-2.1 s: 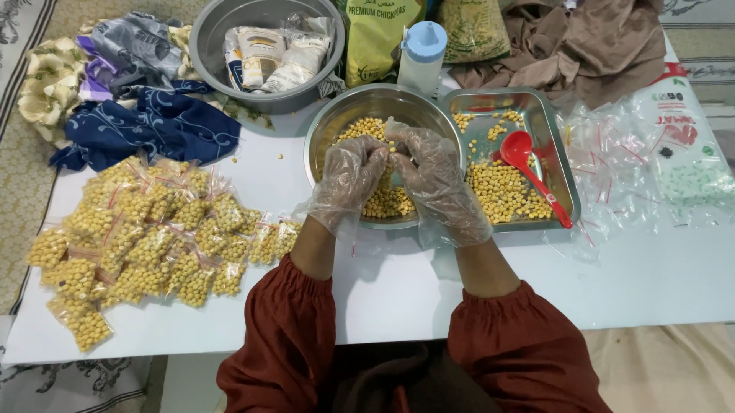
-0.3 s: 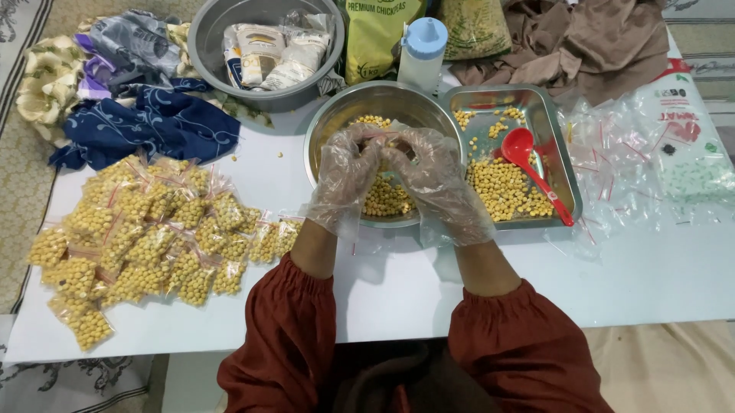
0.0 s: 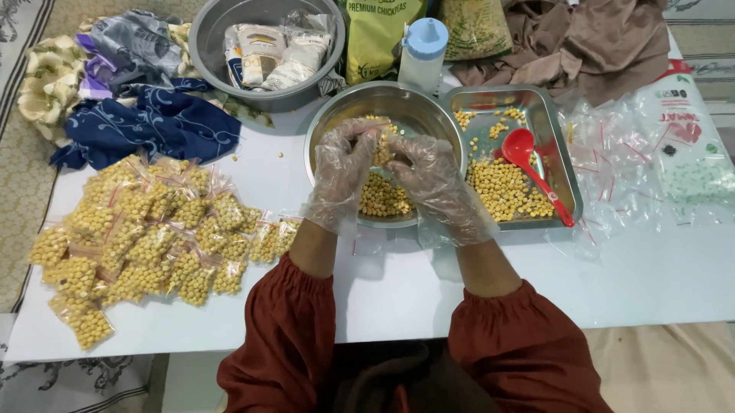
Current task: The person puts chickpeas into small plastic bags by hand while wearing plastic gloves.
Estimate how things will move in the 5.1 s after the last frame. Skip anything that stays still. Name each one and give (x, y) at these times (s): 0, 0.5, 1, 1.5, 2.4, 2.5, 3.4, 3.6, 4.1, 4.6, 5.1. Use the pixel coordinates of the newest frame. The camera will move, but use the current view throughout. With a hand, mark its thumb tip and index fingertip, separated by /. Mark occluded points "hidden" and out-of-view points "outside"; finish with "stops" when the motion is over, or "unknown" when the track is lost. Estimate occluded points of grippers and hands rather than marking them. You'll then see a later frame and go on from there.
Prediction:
small zip bag filled with chickpeas: (382, 146) (389, 149) (391, 156) (391, 158) (392, 156) (399, 153) (395, 156) (391, 156) (397, 157) (402, 156) (393, 155)
left hand: (381, 119)/(383, 116) (381, 130)/(387, 125) (389, 134)/(396, 136) (390, 136)/(396, 139) (381, 137)/(391, 144) (394, 141)/(396, 147) (385, 135)/(390, 136) (387, 134)/(390, 136) (391, 140)/(397, 140) (403, 146)/(401, 145) (386, 136)/(391, 140)
right hand: (382, 162)/(380, 145) (411, 132)/(399, 115) (398, 133)/(399, 131) (396, 130)/(399, 137) (402, 128)/(408, 128) (408, 126)/(409, 125) (403, 130)/(403, 132) (398, 133)/(401, 129) (403, 129)/(404, 129) stops

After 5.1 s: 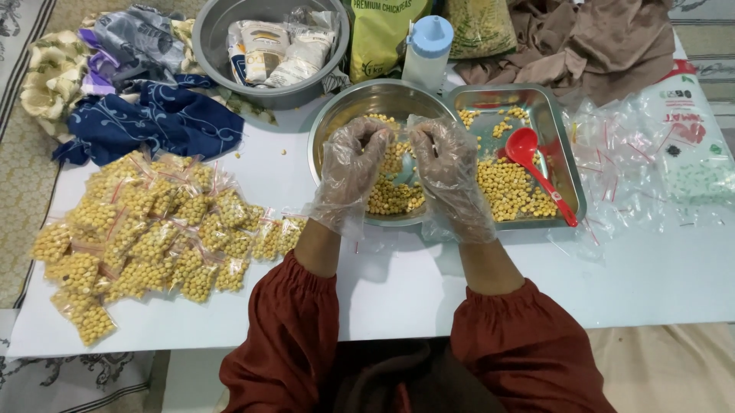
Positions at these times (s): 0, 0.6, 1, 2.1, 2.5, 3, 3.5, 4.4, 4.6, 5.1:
small zip bag filled with chickpeas: (397, 153) (398, 153) (413, 136) (196, 209) (214, 218) (192, 230) stops
small clear zip bag with red strip: hidden hidden hidden hidden hidden hidden hidden hidden (627, 156) (589, 135)
left hand: (390, 133)/(395, 137) (395, 133)/(401, 136) (412, 153)/(406, 142) (168, 236)/(153, 222) (189, 230)/(171, 216) (292, 242)/(287, 233) (545, 222)/(546, 219) (593, 172)/(587, 146) (595, 183)/(591, 155) (478, 154)/(481, 142)
right hand: (410, 125)/(412, 127) (411, 128)/(413, 129) (432, 123)/(431, 124) (180, 195)/(168, 187) (217, 213)/(213, 204) (307, 251)/(301, 245) (593, 227)/(596, 221) (623, 167)/(630, 157) (642, 167)/(655, 155) (588, 151)/(596, 140)

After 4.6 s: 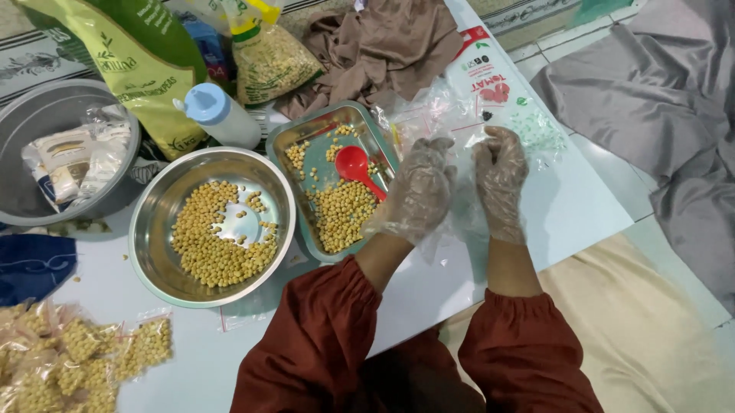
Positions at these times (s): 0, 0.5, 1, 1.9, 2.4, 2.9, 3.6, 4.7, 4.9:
small clear zip bag with red strip: (465, 138) (392, 152) (189, 236) (199, 241) (197, 243) (189, 244) (185, 240) (180, 235) (178, 236)
left hand: (448, 172)/(438, 145) (290, 211)/(291, 197) (186, 247)/(185, 237) (190, 253)/(194, 251) (191, 257)/(198, 255) (200, 244)/(200, 237) (188, 244)/(195, 238) stops
right hand: (481, 143)/(486, 129) (398, 166)/(398, 154) (211, 239)/(188, 242) (215, 238)/(215, 221) (210, 235)/(204, 224) (195, 243)/(182, 224) (191, 244)/(177, 226) (190, 250)/(174, 232) (191, 250)/(173, 232)

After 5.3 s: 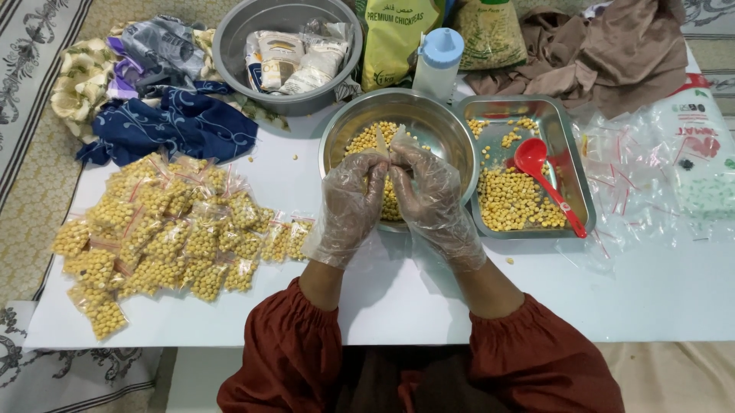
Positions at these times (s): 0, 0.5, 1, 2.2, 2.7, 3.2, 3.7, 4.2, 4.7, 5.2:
small clear zip bag with red strip: (384, 146) (384, 146) (380, 151) (396, 162) stops
left hand: (383, 161)/(389, 160) (386, 162)/(389, 159) (393, 166)/(391, 162) (381, 168)/(393, 154) (384, 160)/(388, 156) (395, 164)/(395, 157) (386, 158)/(397, 158) (397, 165)/(399, 156) stops

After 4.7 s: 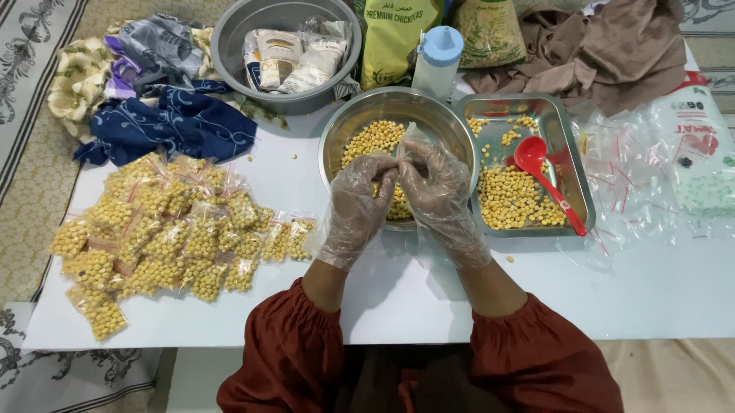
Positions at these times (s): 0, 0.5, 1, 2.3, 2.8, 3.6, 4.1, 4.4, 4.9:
small clear zip bag with red strip: (396, 161) (396, 161) (393, 162) (397, 159) (399, 164) (390, 162) (387, 166) (392, 170) (383, 175)
left hand: (397, 168)/(400, 159) (393, 167)/(395, 164) (390, 167)/(391, 166) (405, 172)/(395, 133) (403, 176)/(396, 149) (391, 160)/(391, 163) (389, 161)/(387, 161) (391, 167)/(386, 143) (381, 170)/(378, 141)
right hand: (402, 158)/(404, 140) (400, 159)/(403, 135) (399, 161)/(399, 134) (401, 160)/(403, 150) (410, 157)/(410, 151) (390, 164)/(390, 158) (389, 167)/(390, 163) (397, 163)/(398, 157) (379, 175)/(382, 172)

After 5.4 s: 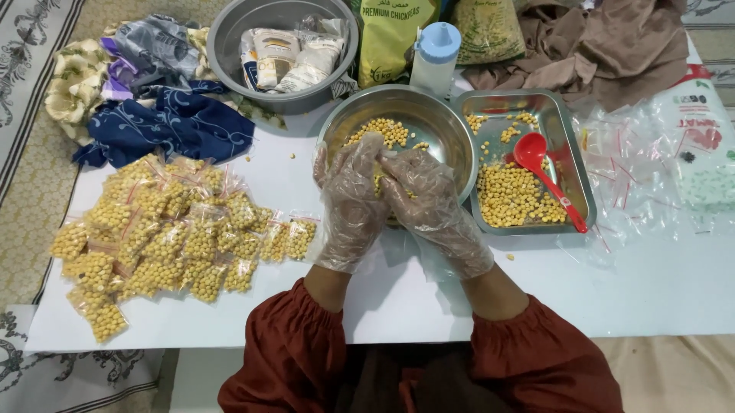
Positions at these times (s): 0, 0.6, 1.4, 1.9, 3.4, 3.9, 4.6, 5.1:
small clear zip bag with red strip: (380, 172) (389, 163) (383, 173) (379, 176) (375, 170) (400, 167) (383, 176) (393, 170)
left hand: (386, 177)/(380, 140) (386, 166)/(382, 153) (395, 181)/(386, 137) (376, 176)/(379, 152) (393, 164)/(373, 164) (409, 165)/(397, 169) (318, 139)/(323, 157) (349, 157)/(329, 159)
right hand: (378, 175)/(375, 163) (397, 170)/(392, 167) (390, 168)/(383, 159) (370, 190)/(370, 178) (394, 171)/(384, 169) (414, 159)/(403, 152) (411, 187)/(407, 180) (411, 146)/(406, 133)

